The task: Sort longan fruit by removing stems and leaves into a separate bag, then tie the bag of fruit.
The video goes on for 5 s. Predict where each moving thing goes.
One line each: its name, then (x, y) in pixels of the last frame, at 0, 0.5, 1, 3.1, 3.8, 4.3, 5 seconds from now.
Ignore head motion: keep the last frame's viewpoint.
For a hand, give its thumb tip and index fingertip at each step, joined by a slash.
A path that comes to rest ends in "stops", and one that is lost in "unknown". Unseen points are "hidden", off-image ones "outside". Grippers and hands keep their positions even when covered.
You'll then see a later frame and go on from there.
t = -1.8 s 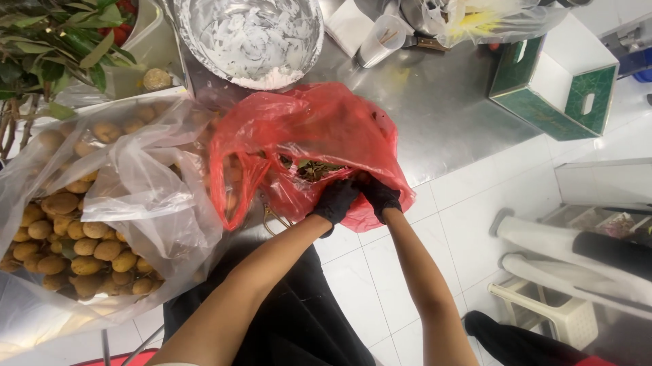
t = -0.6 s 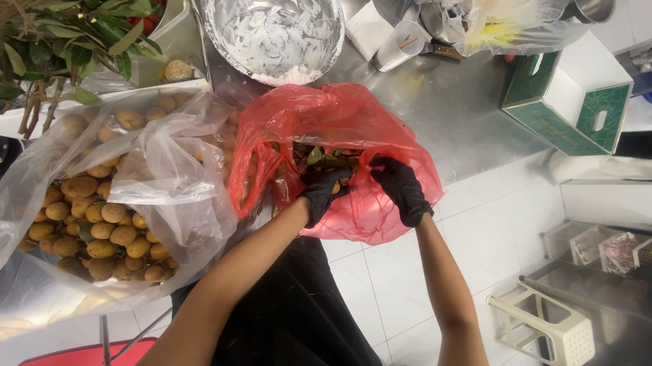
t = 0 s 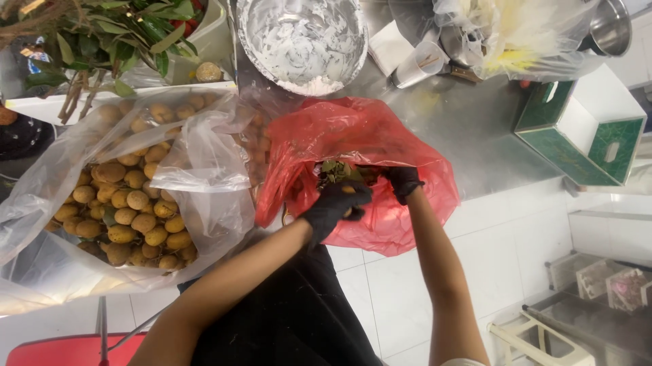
red plastic bag: (357, 175) (360, 179) (365, 176) (362, 169) (364, 171) (362, 155) (352, 154)
clear plastic bag of longans: (132, 198) (132, 198) (132, 198) (122, 199) (115, 185) stops
longan fruit: (348, 189) (214, 335) hidden hidden hidden hidden hidden
left hand: (364, 196)/(365, 193) (267, 323)/(264, 294) (98, 231)/(66, 204) outside (372, 195)/(369, 175) (361, 110)/(383, 91) (363, 102)/(365, 90)
right hand: (380, 166)/(378, 164) (370, 164)/(371, 159) (370, 159)/(377, 151) (373, 136)/(367, 131) (388, 140)/(381, 128) (390, 133)/(384, 127) (364, 134)/(364, 130)

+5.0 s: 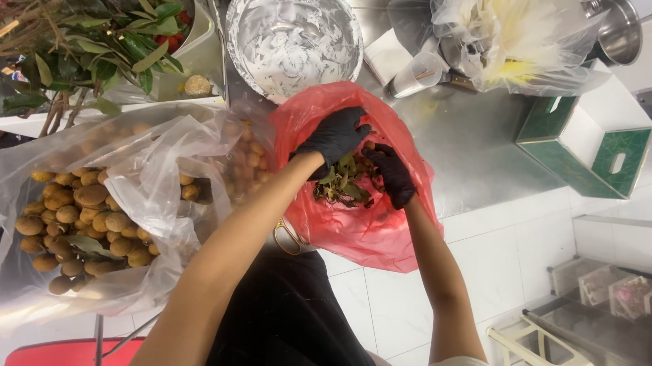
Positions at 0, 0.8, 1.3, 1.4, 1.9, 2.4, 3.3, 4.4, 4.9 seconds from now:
red plastic bag: (357, 175) (347, 178) (347, 178) (347, 178) (347, 178) (356, 179) (365, 182) (370, 179) (367, 185)
handful of longans: hidden (341, 173) (334, 181) (333, 181) (339, 187) (341, 191) (338, 197) stops
left hand: (367, 126)/(368, 113) (336, 150)/(355, 152) (331, 158)/(346, 161) (330, 157)/(342, 164) (341, 160)/(348, 172) (350, 171)/(353, 171) (346, 179)/(343, 175) (342, 174)/(345, 170) (342, 176)/(344, 174)
right hand: (368, 154)/(367, 149) (368, 163)/(364, 158) (356, 169)/(353, 163) (354, 169)/(353, 166) (359, 168)/(359, 161) (389, 195)/(391, 185) (399, 171)/(402, 168) (413, 173)/(412, 160) (399, 173)/(394, 160)

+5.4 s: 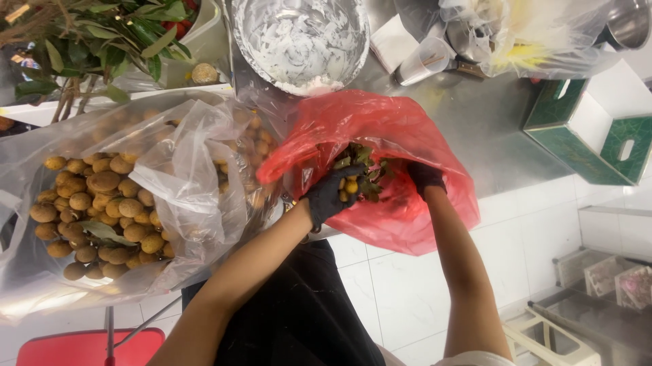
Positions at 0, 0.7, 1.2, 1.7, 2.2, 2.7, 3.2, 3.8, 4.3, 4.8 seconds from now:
red plastic bag: (372, 168) (372, 168) (365, 163) (368, 171) (348, 163) (347, 169) (344, 168) (341, 189) stops
handful of longans: (348, 187) (38, 257) hidden hidden hidden hidden hidden hidden hidden hidden
a few longans: hidden hidden hidden hidden hidden hidden hidden (361, 172) (292, 265) hidden
left hand: (357, 168)/(355, 167) outside (260, 301)/(272, 282) (334, 228)/(349, 214) (361, 205)/(371, 190) (348, 224)/(355, 201) (312, 170)/(314, 156) (318, 184)/(315, 155) (292, 250)/(312, 237) (91, 246)/(56, 187)
right hand: (402, 163)/(401, 152) (111, 295)/(98, 256) (390, 193)/(387, 186) (395, 196)/(404, 195) (371, 203)/(382, 195) (378, 207)/(379, 199) (378, 196)/(382, 185) (367, 152)/(359, 158) (336, 254)/(315, 213) (310, 246)/(282, 225)

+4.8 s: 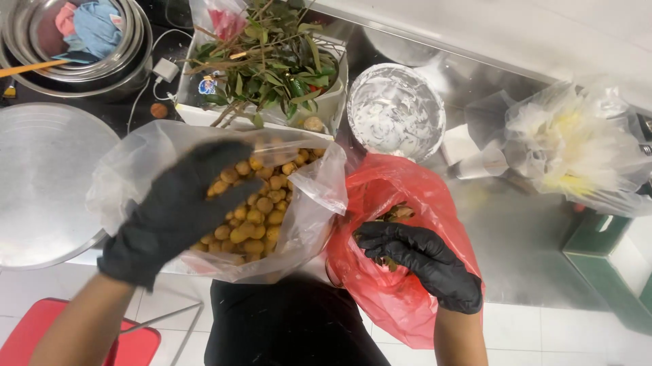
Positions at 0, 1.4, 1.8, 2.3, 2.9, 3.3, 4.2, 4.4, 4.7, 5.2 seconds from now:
red plastic bag: (405, 239) (405, 239) (398, 231) (409, 225) (427, 199) (409, 215) (428, 228) stops
bunch of leafy longan branches: (267, 69) (338, 29) (574, 156) (445, 216) (389, 220) (393, 225) (400, 239) (393, 238) stops
thin twig with a few leaves: hidden (281, 68) (281, 68) (281, 68) (281, 68) (281, 68) (281, 68) (281, 68) (277, 58) outside
left hand: (256, 193)/(251, 150) (302, 47)/(298, 20) (460, 147)/(481, 109) (414, 220)/(421, 202) (373, 198)/(377, 195) (400, 211)/(405, 201) (243, 65)/(227, 53) (260, 86)/(236, 77) (258, 87)/(252, 77) (347, 52)/(353, 35)
right hand: (392, 250)/(370, 231) (441, 258)/(442, 242) (460, 235)/(486, 221) (490, 238)/(501, 225) (454, 211)/(451, 199) (416, 180)/(414, 184) (426, 242)/(423, 227) (415, 257)/(423, 234) (421, 264)/(423, 247) (448, 275)/(456, 254)

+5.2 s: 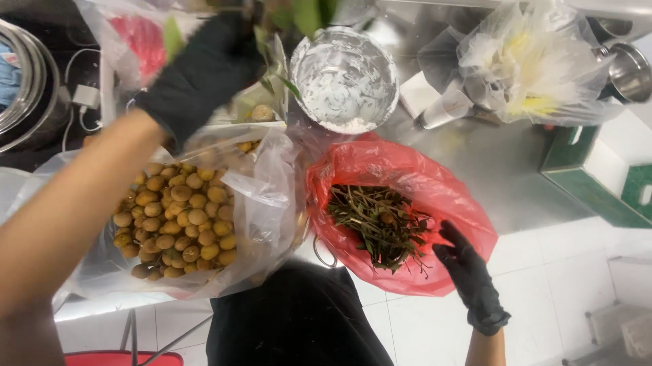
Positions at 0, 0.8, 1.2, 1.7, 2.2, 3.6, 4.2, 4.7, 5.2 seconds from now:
red plastic bag: (399, 216) (379, 181) (388, 180) (460, 241) (430, 364) (337, 293) hidden hidden hidden
clear plastic bag of longans: (188, 216) (188, 216) (188, 216) (188, 216) (188, 216) (188, 216) (188, 216) (213, 327) (265, 289)
bunch of leafy longan branches: (377, 224) (375, 193) (383, 191) (447, 257) hidden hidden hidden hidden hidden
thin twig with a few leaves: (275, 25) (398, 155) (404, 165) hidden hidden hidden hidden hidden hidden
left hand: (264, 61)/(267, 40) (362, 143)/(367, 141) (343, 124)/(336, 117) (442, 228)/(444, 208) outside (332, 324)/(326, 308) outside (90, 309)/(56, 281) (356, 256)/(349, 227)
right hand: (437, 253)/(441, 229) (387, 263)/(415, 221) (452, 242)/(453, 235) (509, 298)/(513, 276) outside/(478, 356) (339, 267)/(335, 263) (356, 344)/(346, 344) (339, 266)/(337, 244) (372, 193)/(361, 192)

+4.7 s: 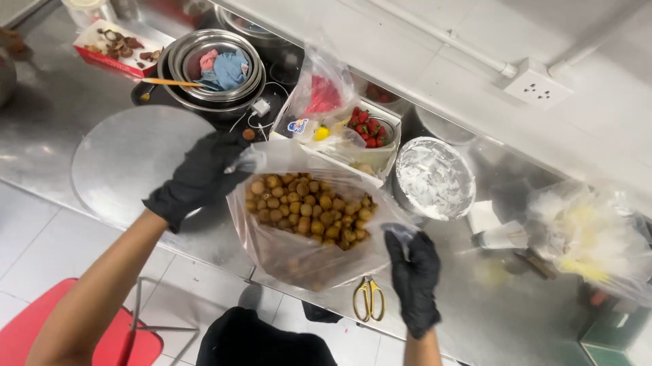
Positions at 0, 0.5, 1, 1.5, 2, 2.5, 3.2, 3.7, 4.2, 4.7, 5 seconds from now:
clear plastic bag of longans: (311, 216) (331, 239) (333, 238) (322, 234) (318, 230) (319, 234) (314, 236) (315, 226) (306, 242) (313, 235) (310, 240)
left hand: (248, 175)/(249, 150) (403, 234)/(409, 212) (345, 244)/(368, 172) (365, 220)/(375, 224) (357, 200)/(370, 204) (340, 232)/(340, 229) (309, 255)/(325, 247) (356, 177)/(353, 198) (314, 215)/(313, 233) (348, 199)/(350, 196) (348, 247)/(342, 216)
right hand: (388, 237)/(393, 225) (422, 217)/(415, 214) (402, 221)/(396, 216) (361, 236)/(359, 204) (360, 229)/(365, 218) (393, 216)/(387, 202) (369, 213)/(368, 212) (389, 194)/(380, 197) (370, 184)/(362, 191) (334, 238)/(342, 237) (366, 200)/(360, 202)

